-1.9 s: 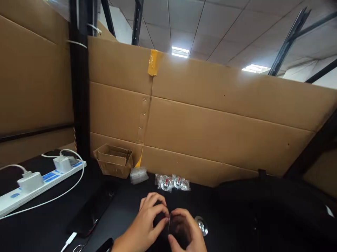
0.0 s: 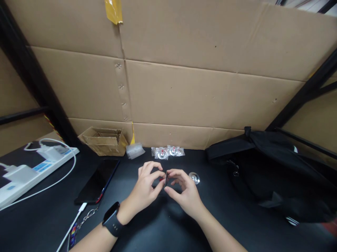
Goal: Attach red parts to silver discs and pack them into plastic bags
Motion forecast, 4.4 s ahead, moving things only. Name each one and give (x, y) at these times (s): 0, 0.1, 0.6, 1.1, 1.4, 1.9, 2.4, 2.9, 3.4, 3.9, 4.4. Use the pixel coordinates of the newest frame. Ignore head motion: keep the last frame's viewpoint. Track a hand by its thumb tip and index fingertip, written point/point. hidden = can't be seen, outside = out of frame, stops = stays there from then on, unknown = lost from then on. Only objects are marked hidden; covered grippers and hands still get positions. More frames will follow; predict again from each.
silver disc: (166, 179) (166, 179) (167, 179) (165, 186) (167, 188) stops
silver disc: (194, 178) (194, 178) (194, 178) (194, 178) (194, 178) (192, 177) (193, 178) (180, 170) (166, 178) stops
small red part: (163, 178) (163, 178) (166, 180) (167, 185) (169, 187) (169, 185) (169, 185) (169, 185) hidden hidden hidden
small red part: hidden hidden hidden hidden hidden hidden (146, 173) (160, 174) (164, 176) (165, 177) (168, 179)
left hand: (162, 179)/(165, 180) (161, 179)/(165, 179) (163, 178)/(164, 179) (168, 191)/(169, 184) (159, 180)/(163, 171) (143, 176)/(145, 176) (144, 176)/(145, 177) (158, 174)/(158, 176) (163, 176)/(166, 177) stops
right hand: (167, 188)/(170, 176) (166, 188)/(170, 178) (169, 182)/(168, 183) (172, 182)/(170, 186) (172, 183)/(172, 187) (191, 180)/(187, 170) (195, 180)/(191, 174) (180, 175)/(182, 166) (167, 188)/(171, 175) (165, 187)/(171, 176) (170, 180)/(168, 185)

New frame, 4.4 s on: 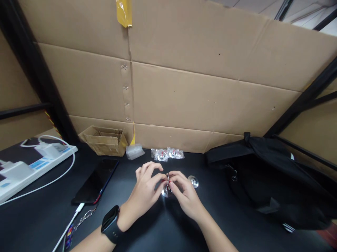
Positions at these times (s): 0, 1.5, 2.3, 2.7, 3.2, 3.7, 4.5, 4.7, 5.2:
silver disc: (165, 193) (162, 180) (167, 181) (172, 183) (175, 185) (176, 183) (185, 182) (184, 183) (184, 189)
silver disc: (168, 181) (169, 182) (169, 181) (174, 184) (177, 186) (177, 184) (187, 182) (186, 183) (186, 189)
clear plastic bag: hidden hidden hidden hidden hidden (135, 153) (172, 180) stops
clear plastic bag: hidden hidden hidden hidden hidden hidden (172, 177) (170, 170) (170, 170)
small red part: hidden (158, 177) (163, 180) (168, 181) hidden hidden hidden hidden hidden
small red part: (168, 181) (172, 181) (175, 182) (177, 182) (179, 183) (180, 183) (186, 179) (186, 180) (186, 186)
left hand: (163, 180)/(165, 180) (159, 175)/(159, 179) (161, 172)/(162, 176) (139, 163)/(138, 159) (137, 163)/(138, 159) (133, 156)/(135, 152) (171, 201)/(173, 192) (170, 203)/(175, 189) (166, 203)/(176, 193)
right hand: (171, 183)/(168, 187) (172, 181)/(171, 182) (169, 183)/(168, 174) (172, 189)/(168, 177) (178, 192)/(172, 175) (178, 190)/(172, 175) (184, 188)/(180, 174) (185, 191)/(181, 177) (186, 196)/(181, 185)

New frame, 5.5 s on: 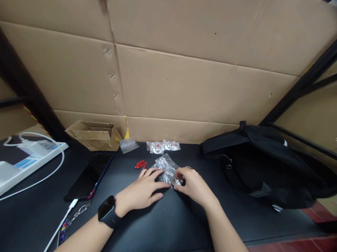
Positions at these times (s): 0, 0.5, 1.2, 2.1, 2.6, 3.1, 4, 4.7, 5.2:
silver disc: (177, 179) (172, 179) (167, 178) (165, 169) (164, 169) (165, 171) (165, 169) (171, 146) (171, 149)
silver disc: (178, 178) (172, 178) (167, 178) (165, 169) (164, 169) (166, 171) (166, 169) (171, 146) (171, 149)
clear plastic bag: (167, 174) (166, 175) (166, 175) (165, 173) (165, 175) (165, 172) (164, 169) (172, 146) (172, 148)
small red part: (179, 176) (173, 176) hidden (164, 169) (163, 169) hidden hidden hidden hidden
left hand: (161, 194)/(172, 186) (160, 197)/(173, 190) (158, 198)/(172, 190) (151, 180)/(162, 173) (159, 179)/(161, 176) (157, 172)/(157, 178) (157, 166)/(160, 167) (122, 162)/(114, 149) (110, 164)/(95, 153)
right hand: (176, 187)/(176, 178) (178, 182)/(173, 177) (172, 179)/(170, 174) (173, 169)/(168, 172) (171, 177)/(168, 172) (171, 168)/(173, 175) (167, 174)/(166, 170) (175, 148)/(176, 149) (180, 151)/(180, 148)

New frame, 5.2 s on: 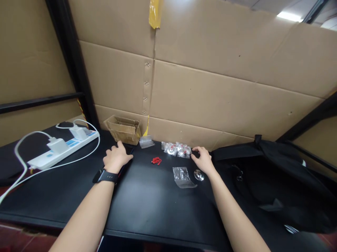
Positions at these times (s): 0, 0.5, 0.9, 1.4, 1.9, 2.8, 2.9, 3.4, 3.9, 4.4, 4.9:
silver disc: (199, 175) (199, 175) (198, 174) (198, 173) (199, 169) (196, 165) (192, 165) (180, 160) (177, 164) stops
small red part: hidden hidden hidden hidden (161, 162) (166, 163) (168, 161) (172, 162) (172, 163) (172, 165) (174, 166)
left hand: (132, 155)/(121, 144) (131, 154)/(120, 143) (167, 169)/(174, 165) (159, 162)/(160, 158) (162, 164)/(163, 163) (166, 162)/(165, 165) (167, 162)/(167, 164) (172, 162)/(172, 163) stops
right hand: (193, 155)/(193, 151) (200, 172)/(197, 163) (200, 180)/(193, 166) (201, 179)/(194, 168) (201, 174)/(196, 166) (196, 171)/(193, 161) (192, 170)/(190, 159) (180, 170)/(181, 156) (177, 172)/(178, 157) (175, 172)/(178, 158) (179, 165)/(177, 167)

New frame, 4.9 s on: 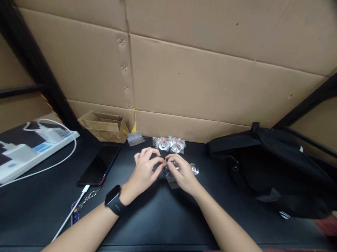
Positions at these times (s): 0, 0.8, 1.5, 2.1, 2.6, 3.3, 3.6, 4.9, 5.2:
silver disc: (166, 165) (158, 174) stops
silver disc: (194, 169) (193, 168) (193, 167) (184, 160) (169, 160) (166, 163) (165, 163) (168, 169) (172, 170)
small red part: (165, 164) (158, 171) (158, 171) (158, 171) hidden hidden hidden hidden hidden
small red part: hidden hidden (147, 160) (158, 158) (164, 163) (163, 164) (162, 163) (170, 169) (175, 168)
left hand: (163, 162)/(163, 163) (150, 164)/(157, 157) (146, 160)/(145, 162) (155, 158)/(155, 159) (162, 163)/(163, 162) (162, 162)/(163, 163) (162, 163)/(163, 163) (161, 168)/(164, 163) (158, 172)/(160, 173)
right hand: (169, 163)/(167, 166) (188, 169)/(186, 159) (196, 172)/(190, 164) (185, 166)/(182, 156) (170, 170)/(171, 154) (165, 173)/(168, 158) (164, 175)/(167, 159) (174, 166)/(173, 169) (178, 170)/(175, 166)

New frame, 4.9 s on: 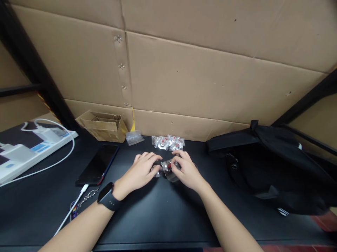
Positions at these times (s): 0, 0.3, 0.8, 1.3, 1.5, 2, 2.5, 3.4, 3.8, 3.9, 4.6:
silver disc: (157, 174) (158, 171) (160, 166) (167, 163) (167, 162) (177, 161) (180, 171) (170, 171) (168, 163) stops
silver disc: (166, 167) (171, 168) (166, 165) (168, 163) (168, 162) (177, 161) (180, 171) (170, 170) (168, 162) stops
clear plastic bag: (172, 174) (172, 174) (172, 174) (172, 174) (172, 174) (171, 171) (171, 165) (171, 172) (171, 174) (170, 174) (169, 166)
small red part: (170, 167) (174, 167) (170, 163) (172, 159) (171, 162) (181, 161) (181, 169) hidden hidden hidden hidden
left hand: (160, 167)/(163, 161) (157, 170)/(159, 171) (160, 163)/(161, 164) (163, 161)/(164, 162) (163, 162)/(164, 162) (165, 177)/(167, 181) (166, 185)/(176, 180) (163, 186)/(172, 183) (158, 173)/(165, 172) (155, 171)/(164, 168) (162, 163)/(159, 168)
right hand: (173, 165)/(172, 167) (177, 168)/(174, 164) (172, 164)/(171, 165) (170, 161)/(170, 161) (169, 162)/(168, 153) (178, 167)/(173, 156) (179, 179)/(176, 170) (172, 164)/(174, 157) (175, 161)/(171, 161) (179, 162)/(172, 160) (174, 163)/(175, 168)

